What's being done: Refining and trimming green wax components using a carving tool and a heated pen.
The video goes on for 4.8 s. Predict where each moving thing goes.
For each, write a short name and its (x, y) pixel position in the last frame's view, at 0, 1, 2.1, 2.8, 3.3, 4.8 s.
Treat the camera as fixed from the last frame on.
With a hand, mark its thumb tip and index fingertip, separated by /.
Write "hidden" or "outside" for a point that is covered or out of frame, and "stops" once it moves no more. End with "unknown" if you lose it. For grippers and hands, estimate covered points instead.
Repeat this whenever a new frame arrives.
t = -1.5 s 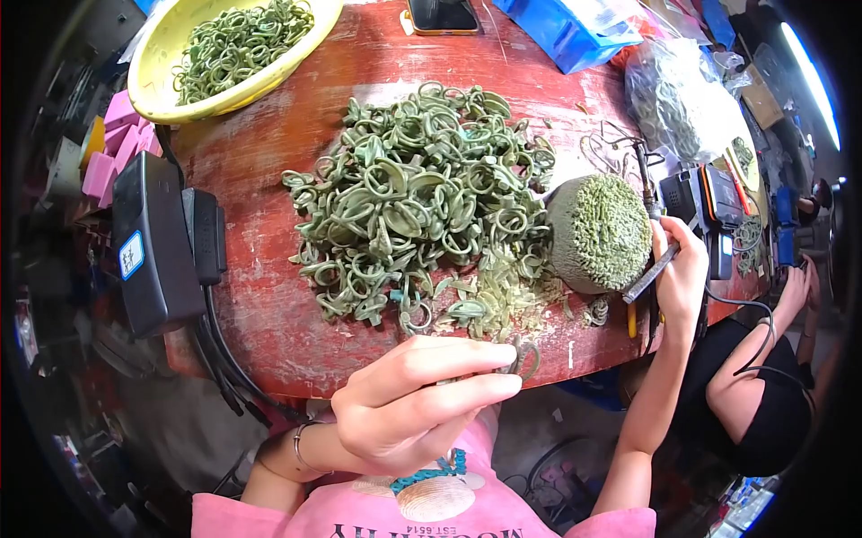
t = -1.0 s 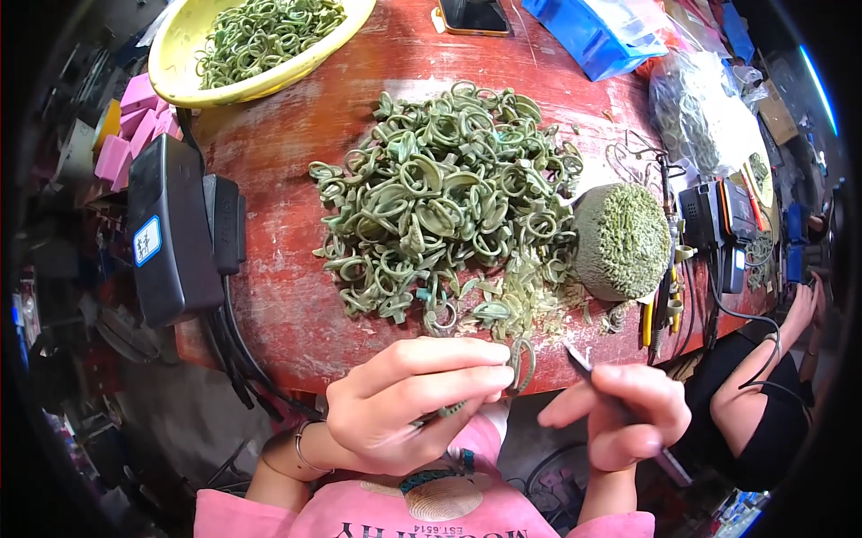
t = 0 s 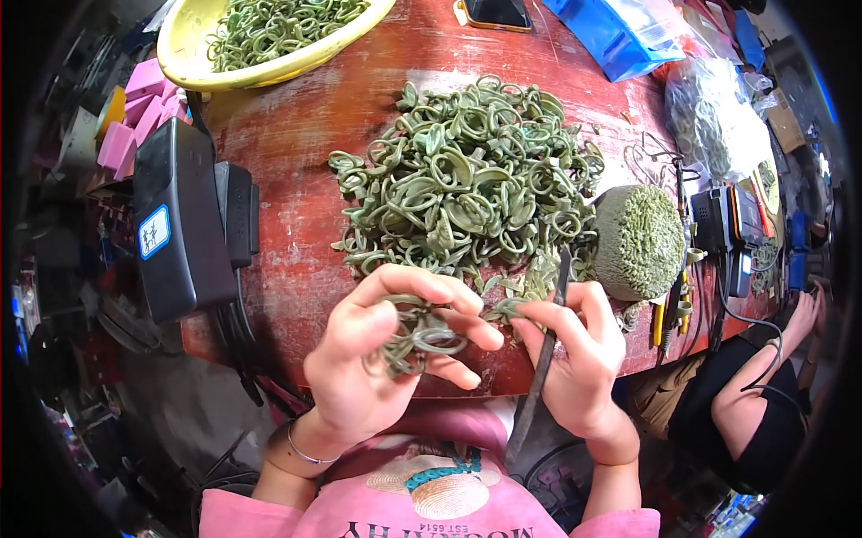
dark metal carving knife: (544, 356) (652, 405) (629, 412) (629, 413) (666, 402) (674, 385)
bunch of green wax rings: (408, 339) (472, 384) (469, 377) (476, 367) (493, 369) (494, 410)
green wax ring: (505, 311) (549, 365) (544, 342) (551, 347) (566, 354) (573, 373)
left hand: (378, 294)/(434, 290) (516, 365)/(540, 333) (508, 354)/(520, 331) (526, 355)/(532, 332) (542, 363)/(550, 324) (529, 404)/(551, 378)
right hand: (519, 328)/(532, 301) (592, 392)/(574, 361) (582, 396)/(591, 361) (582, 400)/(581, 379) (622, 403)/(615, 370) (644, 386)/(610, 366)

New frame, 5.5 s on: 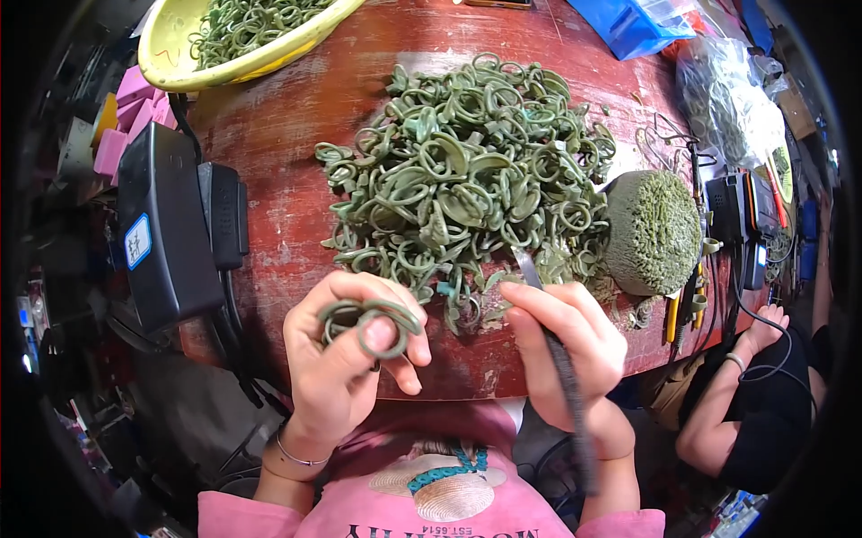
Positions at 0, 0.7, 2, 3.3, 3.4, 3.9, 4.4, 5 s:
dark metal carving knife: (563, 366) (603, 362) (629, 433) (670, 327) (671, 314) (679, 394) (644, 420) (649, 397)
bunch of green wax rings: (353, 324) (452, 354) (470, 388) (477, 356) (484, 356) (471, 359) (456, 366) (469, 367)
green wax ring: hidden (545, 333) (548, 355) (550, 349) (552, 352) (547, 358) (543, 364) (548, 356)
left hand: (377, 319)/(392, 301) (515, 358)/(514, 315) (512, 360)/(519, 343) (543, 356)/(536, 333) (534, 346)/(544, 316) (522, 355)/(536, 328) (516, 360)/(524, 333) (520, 356)/(532, 327)
right hand: (509, 314)/(515, 284) (547, 344)/(553, 320) (556, 412)/(574, 364) (593, 310)/(595, 295) (572, 308)/(573, 284) (668, 401)/(637, 360) (620, 413)/(606, 377) (657, 407)/(605, 376)

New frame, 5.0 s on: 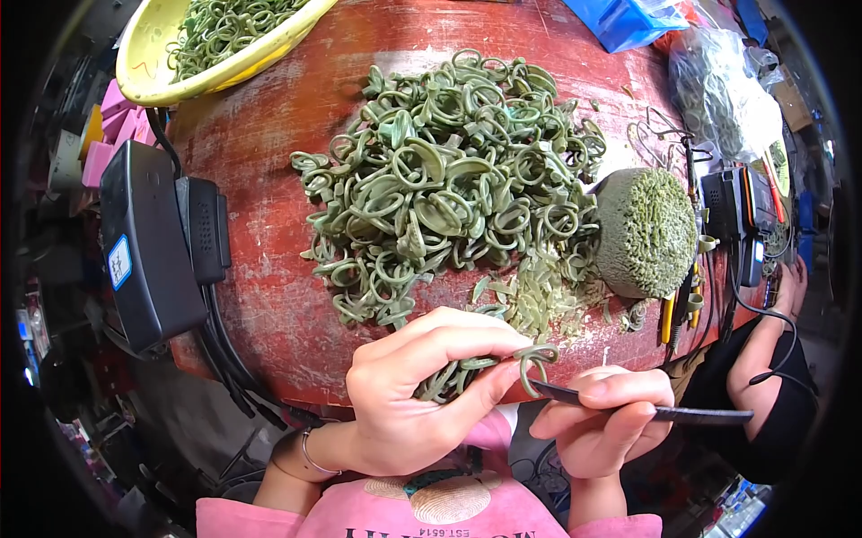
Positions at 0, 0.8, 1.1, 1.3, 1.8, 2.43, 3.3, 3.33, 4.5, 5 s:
dark metal carving knife: (641, 410) (704, 380) (691, 287) (685, 293) (684, 284) (667, 359) (611, 421) stops
corded heated wax pen: (695, 200) (695, 200) (695, 200) (698, 203) (709, 217) (683, 292) (602, 367) (598, 367) (590, 368) (589, 368)
bunch of green wax rings: (453, 379) (458, 373) (464, 380) (464, 377) (464, 358) stops
green wax ring: (535, 367) (537, 359) (544, 364) (543, 364) (539, 351) stops
left hand: (506, 367)/(517, 338) (508, 363)/(523, 326) (513, 360)/(520, 343) (516, 362)/(522, 340) (517, 351)/(517, 329) (513, 346)/(515, 324) (516, 346)/(516, 323) (515, 346)/(517, 323) (503, 339)/(513, 325) (511, 343)/(516, 319)
right hand: (649, 422)/(595, 386) (758, 271)/(738, 237) (704, 242)/(713, 221) (700, 242)/(708, 217) (691, 242)/(708, 206) (649, 314)/(682, 321) (568, 398)/(602, 365) (566, 398)/(600, 366) (558, 399)/(593, 365) (557, 398)/(593, 365)

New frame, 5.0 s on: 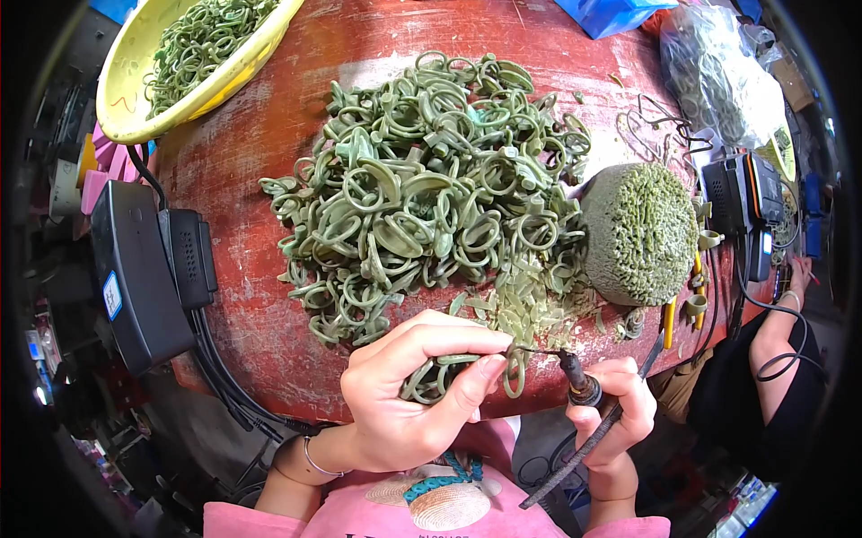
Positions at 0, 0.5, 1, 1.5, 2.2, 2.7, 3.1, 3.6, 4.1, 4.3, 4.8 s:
dark metal carving knife: (601, 432) (646, 425) (690, 263) (653, 460) (617, 479) (519, 383) (586, 399) (550, 420) (603, 473) (639, 453) (656, 415)
corded heated wax pen: (579, 382) (668, 351) (693, 186) (692, 201) stops
bunch of green wax rings: (435, 379) (430, 372) (423, 413) (442, 445) (414, 446) (327, 373) (378, 389) (406, 400) (410, 407) (415, 412) (429, 415)
green wax ring: (515, 370) (512, 358) (515, 380) (533, 389) (505, 403) (366, 376) hidden hidden hidden hidden hidden
teal-green wax ring: hidden hidden hidden (466, 336) (466, 336) (462, 335) (507, 368) (487, 399) (489, 402) (495, 405) (505, 411)
left hand: (489, 361)/(493, 337) (482, 359)/(485, 335) (481, 389)/(488, 373) (487, 406)/(513, 398) (467, 415)/(483, 411) (320, 359)/(356, 327) (449, 393)/(437, 373) (473, 399)/(473, 372) (474, 399)/(478, 371) (478, 399)/(485, 374) (484, 400)/(501, 383)
right hand: (548, 412)/(587, 376) (645, 369)/(655, 354) (696, 207)/(701, 209) (660, 509)/(616, 394) (633, 491)/(543, 417) (484, 349)/(489, 322) (530, 364)/(526, 344) (485, 393)/(496, 365) (569, 492)/(569, 410) (586, 461)/(567, 403) (606, 420)/(574, 392)

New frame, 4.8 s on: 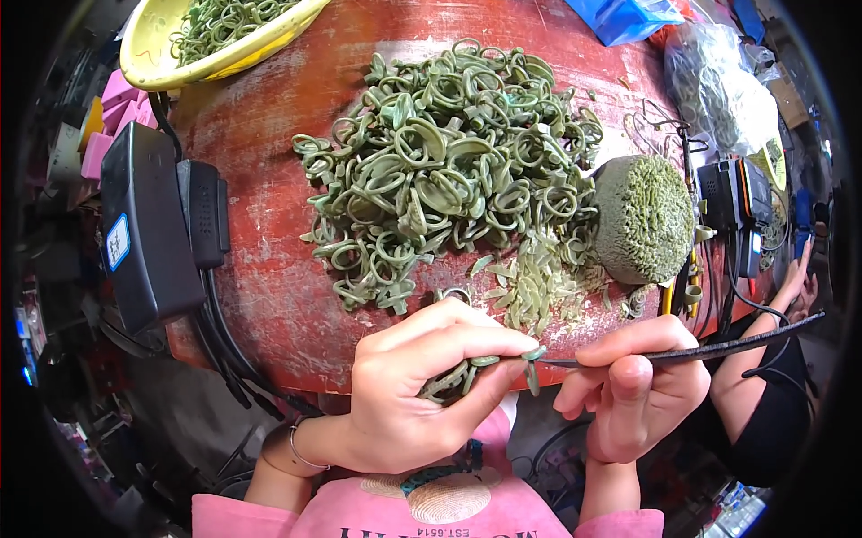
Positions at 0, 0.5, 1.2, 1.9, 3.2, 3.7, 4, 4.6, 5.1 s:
dark metal carving knife: (680, 355) (680, 375) (656, 413) (648, 417) (621, 432) (676, 392) (673, 406) (688, 361) (681, 372)
bunch of green wax rings: (455, 378) (456, 375) (455, 385) (458, 387) (460, 371) (471, 382) (472, 405) (475, 427) (464, 424)
teal-green wax ring: (533, 369) (538, 369) (549, 373) (551, 363) (554, 355) (558, 352) (565, 365) (570, 383) (571, 389)
left hand: (508, 363)/(529, 341) (514, 369)/(528, 346) (517, 373)/(526, 350) (507, 374)/(513, 360) (525, 366)/(521, 342) (524, 368)/(543, 345) (525, 385)/(553, 360) (524, 399)/(558, 379) (532, 402)/(557, 382)
right hand: (643, 352)/(598, 347) (631, 373)/(596, 353) (617, 406)/(596, 365) (596, 406)/(598, 361) (565, 406)/(587, 382) (652, 396)/(637, 350) (643, 424)/(608, 381) (673, 359)/(636, 348) (663, 362)/(627, 345)

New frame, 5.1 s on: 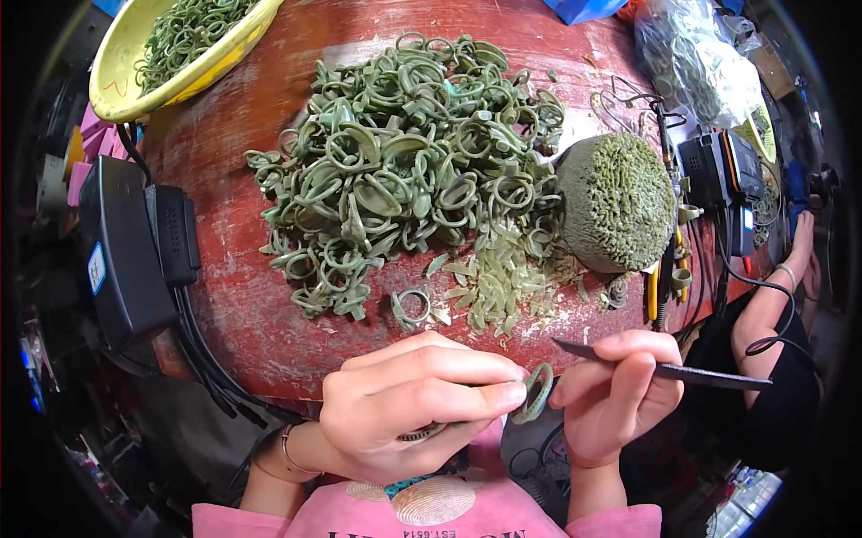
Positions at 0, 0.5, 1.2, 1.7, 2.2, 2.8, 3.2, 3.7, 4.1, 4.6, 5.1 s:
dark metal carving knife: (663, 370) (639, 414) (642, 396) (634, 445) (628, 434) (619, 432) (635, 477) (653, 397) (657, 366) (655, 431) (637, 454)
bunch of green wax rings: (422, 430) (424, 408) (425, 426) (426, 414) (420, 389) (435, 392) (446, 391) (453, 414) (454, 414) (445, 411) (443, 405)
teal-green wax ring: (533, 394) (529, 388) (535, 404) (531, 401) (511, 380) (514, 381) (511, 380) (525, 401) (526, 412) (527, 414) (526, 401)
left hand: (497, 406)/(515, 387) (489, 395)/(503, 380) (497, 409)/(511, 397) (490, 401)/(508, 391) (486, 385)/(495, 355) (482, 380)/(501, 351) (478, 377)/(502, 356) (492, 395)/(518, 373) (494, 402)/(526, 384) (499, 407)/(524, 383) (497, 404)/(525, 361)
right hand: (640, 361)/(602, 342) (623, 396)/(587, 363) (614, 379)/(579, 353) (616, 438)/(582, 411) (594, 446)/(581, 401) (557, 431)/(563, 387) (521, 467)/(523, 450) (638, 425)/(586, 391) (646, 374)/(582, 378) (644, 459)/(600, 407) (583, 476)/(582, 411)

